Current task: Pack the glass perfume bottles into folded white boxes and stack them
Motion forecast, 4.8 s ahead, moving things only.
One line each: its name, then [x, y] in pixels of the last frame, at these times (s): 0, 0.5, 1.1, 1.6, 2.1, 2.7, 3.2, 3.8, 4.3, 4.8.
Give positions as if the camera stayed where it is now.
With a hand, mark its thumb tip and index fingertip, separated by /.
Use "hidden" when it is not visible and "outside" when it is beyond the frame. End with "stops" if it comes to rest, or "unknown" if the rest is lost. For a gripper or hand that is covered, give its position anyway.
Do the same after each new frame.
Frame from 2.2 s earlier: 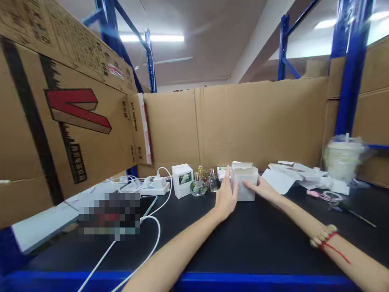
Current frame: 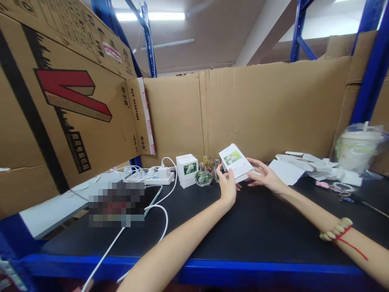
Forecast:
white perfume box with green flower picture: [236, 163] [236, 161] [237, 160] [238, 157] [237, 159] [241, 158] [235, 162] [216, 182] [217, 189] [219, 188]
left hand: [229, 169]/[223, 165] [232, 169]/[230, 161] [236, 168]/[232, 160] [243, 174]/[246, 164] [238, 169]/[237, 161] [247, 176]/[247, 162] [242, 186]/[239, 166] [219, 193]/[217, 186] [212, 195]/[217, 191] [211, 195]/[220, 195]
right hand: [246, 174]/[243, 159] [247, 173]/[244, 156] [248, 172]/[244, 155] [250, 169]/[247, 154] [251, 170]/[246, 153] [250, 169]/[249, 155] [245, 178]/[245, 161] [229, 203]/[228, 179] [230, 214]/[229, 184] [231, 213]/[229, 183]

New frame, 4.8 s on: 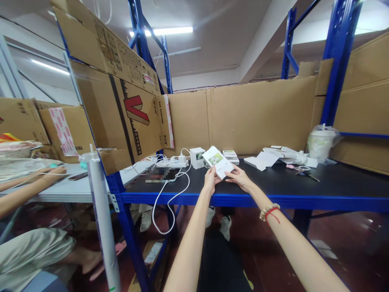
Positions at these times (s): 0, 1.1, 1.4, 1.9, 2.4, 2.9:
left hand: [213, 166]/[218, 166] [221, 166]/[221, 167] [223, 168]/[221, 168] [217, 167]/[221, 169] stops

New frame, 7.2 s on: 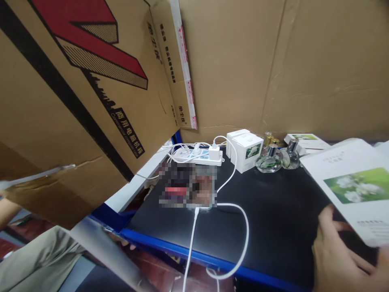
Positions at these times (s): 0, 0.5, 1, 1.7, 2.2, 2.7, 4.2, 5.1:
white perfume box with green flower picture: hidden [356, 184] [334, 131] [323, 161] [387, 171] [382, 171] [370, 157] [355, 155]

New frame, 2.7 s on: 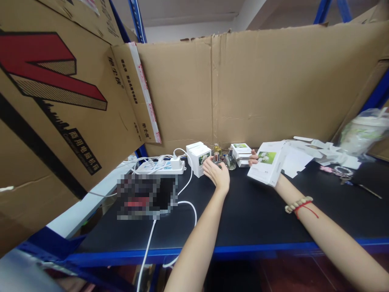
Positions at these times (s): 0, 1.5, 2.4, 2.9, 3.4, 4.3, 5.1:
white perfume box with green flower picture: [269, 164] [265, 156] [259, 155] [261, 155] [261, 156] [271, 166] [257, 165]
left hand: [217, 165]/[214, 158] [257, 176]/[249, 180] [237, 175]/[241, 165] [235, 173]/[236, 170] [236, 167]/[231, 171] [236, 165]/[231, 162] [230, 154]/[227, 148]
right hand: [250, 151]/[251, 148] [264, 145]/[254, 150] [266, 142]/[256, 148] [268, 142]/[260, 147] [268, 142]/[260, 148] [265, 142]/[263, 151] [261, 142]/[261, 155]

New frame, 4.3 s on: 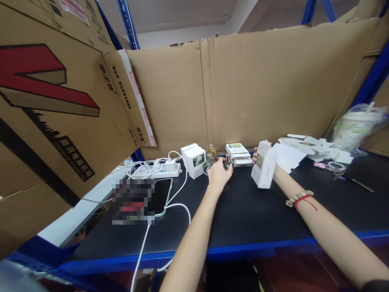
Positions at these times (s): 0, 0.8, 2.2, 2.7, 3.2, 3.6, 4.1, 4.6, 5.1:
white perfume box with green flower picture: [264, 165] [249, 164] [237, 169] [235, 169] stops
round glass perfume bottle with silver cap: [227, 163] [222, 154] [237, 156] hidden hidden hidden hidden hidden hidden
left hand: [230, 165]/[226, 162] [223, 154]/[219, 149] [235, 161]/[236, 152] [238, 160]/[237, 159] [240, 161]/[237, 165] [232, 157]/[235, 163] [223, 155]/[226, 154] [215, 155]/[225, 159] [223, 159]/[226, 160]
right hand: [257, 142]/[255, 150] [252, 141]/[254, 154] [241, 145]/[235, 152] [237, 149]/[233, 152] [234, 152]/[232, 151] [235, 152]/[234, 153] [241, 151]/[240, 150] [238, 152]/[237, 152] [235, 156]/[234, 156]

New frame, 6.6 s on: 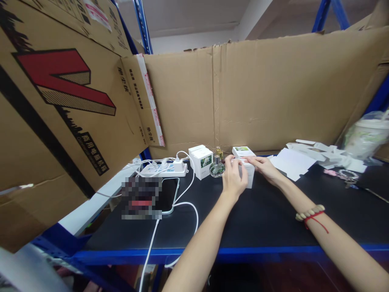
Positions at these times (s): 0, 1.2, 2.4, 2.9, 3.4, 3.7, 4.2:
white perfume box with green flower picture: [244, 174] [242, 178] [227, 177] [227, 169] [208, 174] [210, 171] [208, 169]
round glass perfume bottle with silver cap: [217, 170] [217, 170] [217, 170] [222, 167] [228, 165] stops
left hand: [242, 166]/[243, 165] [224, 163]/[230, 165] [234, 163]/[238, 155] [226, 166]/[228, 159] [216, 165]/[220, 159] [214, 166]/[215, 157] [213, 166]/[219, 156]
right hand: [247, 158]/[242, 160] [243, 198]/[233, 184] unknown

